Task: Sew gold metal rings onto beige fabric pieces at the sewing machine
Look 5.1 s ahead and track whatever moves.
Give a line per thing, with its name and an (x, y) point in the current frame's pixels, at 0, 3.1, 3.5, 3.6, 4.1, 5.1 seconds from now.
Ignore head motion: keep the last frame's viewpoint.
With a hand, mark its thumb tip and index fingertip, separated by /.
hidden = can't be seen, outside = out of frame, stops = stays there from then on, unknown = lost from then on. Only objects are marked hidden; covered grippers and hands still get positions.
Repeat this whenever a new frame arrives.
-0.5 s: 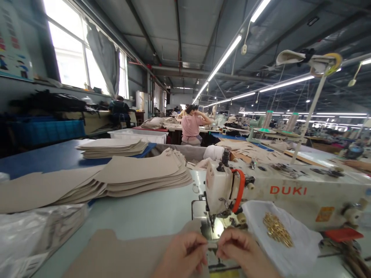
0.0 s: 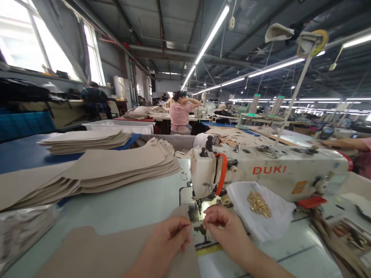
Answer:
gold ring with beige loop: (198, 224) hidden (195, 230) (195, 233) stops

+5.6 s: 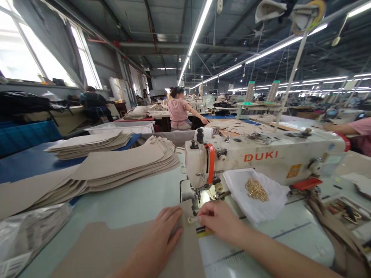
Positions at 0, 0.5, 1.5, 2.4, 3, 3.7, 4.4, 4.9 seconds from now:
beige fabric panel: (132, 250) (133, 254) (137, 254) (143, 248) (145, 243) (145, 240) (147, 239) (143, 244)
left hand: (179, 229)/(186, 214) (182, 226)/(189, 219) (188, 217)/(192, 224) (190, 217)/(193, 224) (190, 216)/(193, 223) (192, 215)/(193, 224) (195, 216)/(195, 224) (191, 219)/(196, 222)
right hand: (201, 222)/(198, 226) (194, 218)/(195, 221) (201, 221)/(199, 226) (210, 241)/(207, 239) (210, 249)/(208, 249) (196, 250)/(197, 249) (196, 247)/(194, 244) (197, 237)/(195, 233)

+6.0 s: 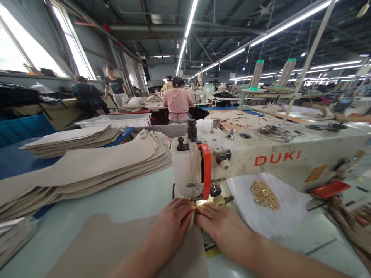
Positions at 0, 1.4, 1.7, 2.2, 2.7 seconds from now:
beige fabric panel: (132, 246) (124, 265) (125, 262) (134, 244) (135, 245)
left hand: (193, 210)/(198, 212) (191, 224)/(200, 216) (189, 225)/(199, 214) (190, 219)/(199, 211) (189, 217)/(198, 209)
right hand: (201, 226)/(195, 224) (201, 235)/(198, 230) (200, 233)/(199, 229) (199, 226)/(200, 225) (200, 228)/(200, 226)

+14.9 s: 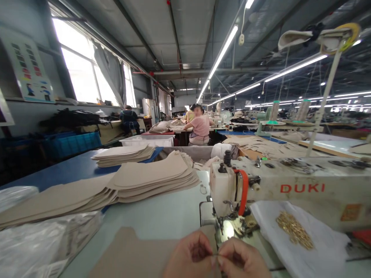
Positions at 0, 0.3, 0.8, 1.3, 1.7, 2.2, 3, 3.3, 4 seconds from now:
beige fabric panel: (151, 259) (151, 259) (151, 259) (151, 259) (151, 270) outside outside outside (156, 275)
gold ring with beige loop: (216, 256) (217, 253) (217, 251) (217, 253) (215, 251) (211, 247) (217, 245) hidden hidden
left hand: (221, 263)/(208, 256) (212, 258)/(209, 254) (212, 255)/(217, 261) (210, 257)/(216, 263) (202, 252)/(209, 243) (204, 259)/(210, 249) (211, 249)/(216, 261) (211, 249)/(215, 261) (215, 247)/(218, 259)

